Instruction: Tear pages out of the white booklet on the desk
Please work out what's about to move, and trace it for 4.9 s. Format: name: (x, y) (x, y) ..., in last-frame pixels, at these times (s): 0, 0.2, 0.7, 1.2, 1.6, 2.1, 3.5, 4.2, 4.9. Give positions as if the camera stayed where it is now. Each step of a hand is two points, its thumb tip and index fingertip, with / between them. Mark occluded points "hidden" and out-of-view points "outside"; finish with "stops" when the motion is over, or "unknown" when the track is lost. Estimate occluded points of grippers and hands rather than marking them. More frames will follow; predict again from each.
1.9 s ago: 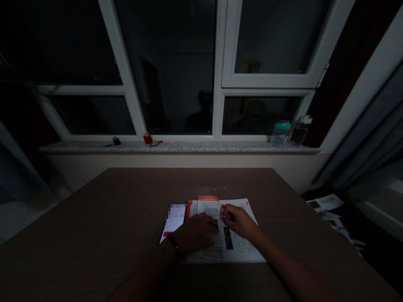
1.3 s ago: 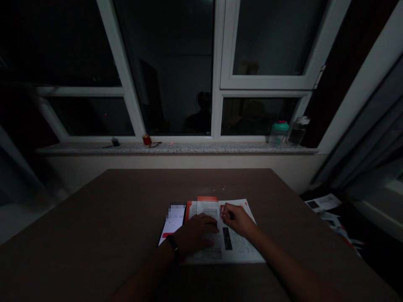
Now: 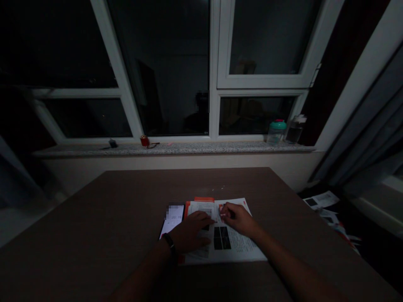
printed page with orange header: (203, 226) (203, 227) (204, 227) (202, 227) (203, 228) (202, 229) (202, 233) (201, 239) (201, 240)
small pink cutter: (222, 213) (222, 214) (221, 213) (218, 221) (222, 216) (221, 213) (223, 210) (221, 215) (218, 219)
left hand: (209, 244)/(217, 224) (210, 247)/(218, 224) (212, 245)/(218, 223) (210, 249)/(218, 231) (210, 245)/(220, 230) (211, 248)/(220, 232) (213, 249)/(221, 230) (212, 251)/(220, 235) (212, 252)/(219, 235)
right hand: (224, 217)/(224, 217) (224, 217)/(224, 217) (223, 218)/(222, 219) (223, 227)/(219, 228) (222, 221)/(222, 219) (223, 218)/(223, 217) (224, 212)/(226, 212) (223, 221)/(224, 221) (223, 225)/(222, 224)

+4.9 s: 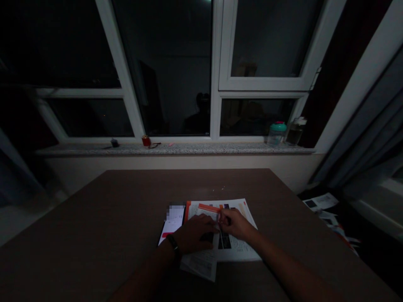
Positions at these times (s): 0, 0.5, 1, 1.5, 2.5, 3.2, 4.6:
printed page with orange header: (202, 239) (202, 239) (203, 239) (199, 244) (199, 245) (198, 246) (199, 242)
small pink cutter: (219, 219) (219, 219) (224, 213) (220, 220) (223, 212) (220, 220) (222, 214)
right hand: (224, 225)/(223, 224) (224, 226)/(224, 226) (224, 215)/(226, 215) (223, 224)/(225, 225) (224, 213)/(226, 215) (224, 223)/(225, 226) (225, 217)/(226, 220)

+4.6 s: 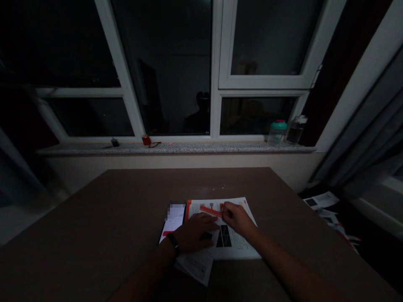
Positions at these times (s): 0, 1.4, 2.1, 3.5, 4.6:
printed page with orange header: (200, 241) (204, 240) (202, 241) (203, 237) (209, 236)
right hand: (226, 216)/(227, 219) (226, 209)/(228, 210) (226, 217)/(226, 219) (226, 209)/(227, 210) (224, 208)/(224, 212)

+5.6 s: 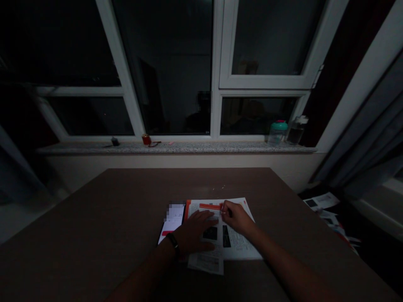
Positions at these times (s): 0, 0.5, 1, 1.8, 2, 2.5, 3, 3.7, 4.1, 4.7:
printed page with orange header: (208, 237) (207, 235) (208, 234) (206, 229) (206, 226) (206, 224) (207, 225) (208, 217) stops
left hand: (213, 252)/(219, 223) (212, 252)/(219, 222) (212, 253)/(218, 223) (213, 251)/(217, 220) (212, 248)/(216, 218) (212, 245)/(216, 219) (211, 244)/(216, 219) (211, 240)/(215, 216) (211, 240)/(214, 216) (210, 236)/(213, 215)
right hand: (225, 216)/(226, 216) (225, 224)/(225, 222) (225, 224)/(225, 223) (225, 217)/(226, 217) (224, 215)/(226, 215) (223, 220)/(224, 220) (224, 222)/(225, 221) stops

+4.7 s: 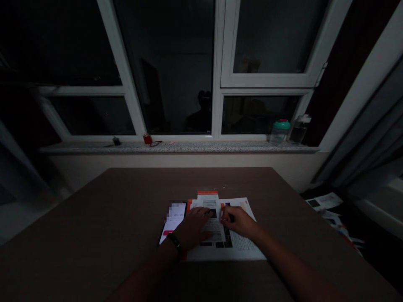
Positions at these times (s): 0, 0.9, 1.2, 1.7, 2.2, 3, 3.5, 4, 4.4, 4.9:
printed page with orange header: (208, 215) (210, 216) (209, 215) (212, 217) (214, 226) (211, 220) (209, 221) (210, 221) (210, 221) (217, 221)
small pink cutter: (222, 217) (225, 228) (224, 223) (227, 215) (228, 212) (225, 216) (223, 216) (223, 214) stops
left hand: (211, 236)/(215, 215) (203, 242)/(213, 218) (202, 237)/(213, 217) (208, 244)/(217, 222) (214, 241)/(220, 227) (209, 239)/(220, 221) (210, 243)/(219, 226) (210, 243)/(219, 224) (211, 241)/(219, 224) (211, 237)/(219, 218)
right hand: (224, 223)/(226, 223) (227, 235)/(229, 231) (225, 228)/(228, 226) (229, 221)/(228, 219) (229, 214)/(229, 214) (225, 220)/(227, 219) (226, 222)/(226, 224) (227, 218)/(228, 220) (228, 217)/(230, 219) (227, 217)/(228, 217)

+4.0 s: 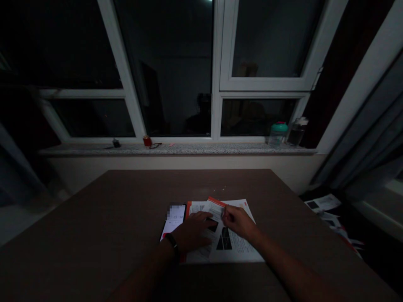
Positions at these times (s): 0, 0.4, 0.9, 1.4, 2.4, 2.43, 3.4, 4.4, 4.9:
printed page with orange header: (209, 223) (209, 223) (217, 223) (217, 223) (213, 224) (213, 224) (213, 225) (218, 226) (222, 225)
small pink cutter: (223, 216) (224, 215) (225, 217) (226, 217) (220, 223) (220, 223) (220, 223) (223, 216) (230, 218)
left hand: (209, 245)/(218, 226) (210, 244)/(219, 226) (211, 239)/(218, 220) (206, 228)/(211, 212) (200, 220)/(205, 212) (200, 220)/(205, 213) (197, 214)/(202, 209) (214, 231)/(218, 218) (211, 231)/(217, 220)
right hand: (227, 220)/(227, 222) (228, 219)/(229, 221) (227, 219)/(227, 218) (227, 219)/(227, 219) (221, 228)/(220, 226) (222, 228)/(220, 226) (221, 229)/(220, 227) (224, 216)/(224, 216) (230, 205)/(228, 216)

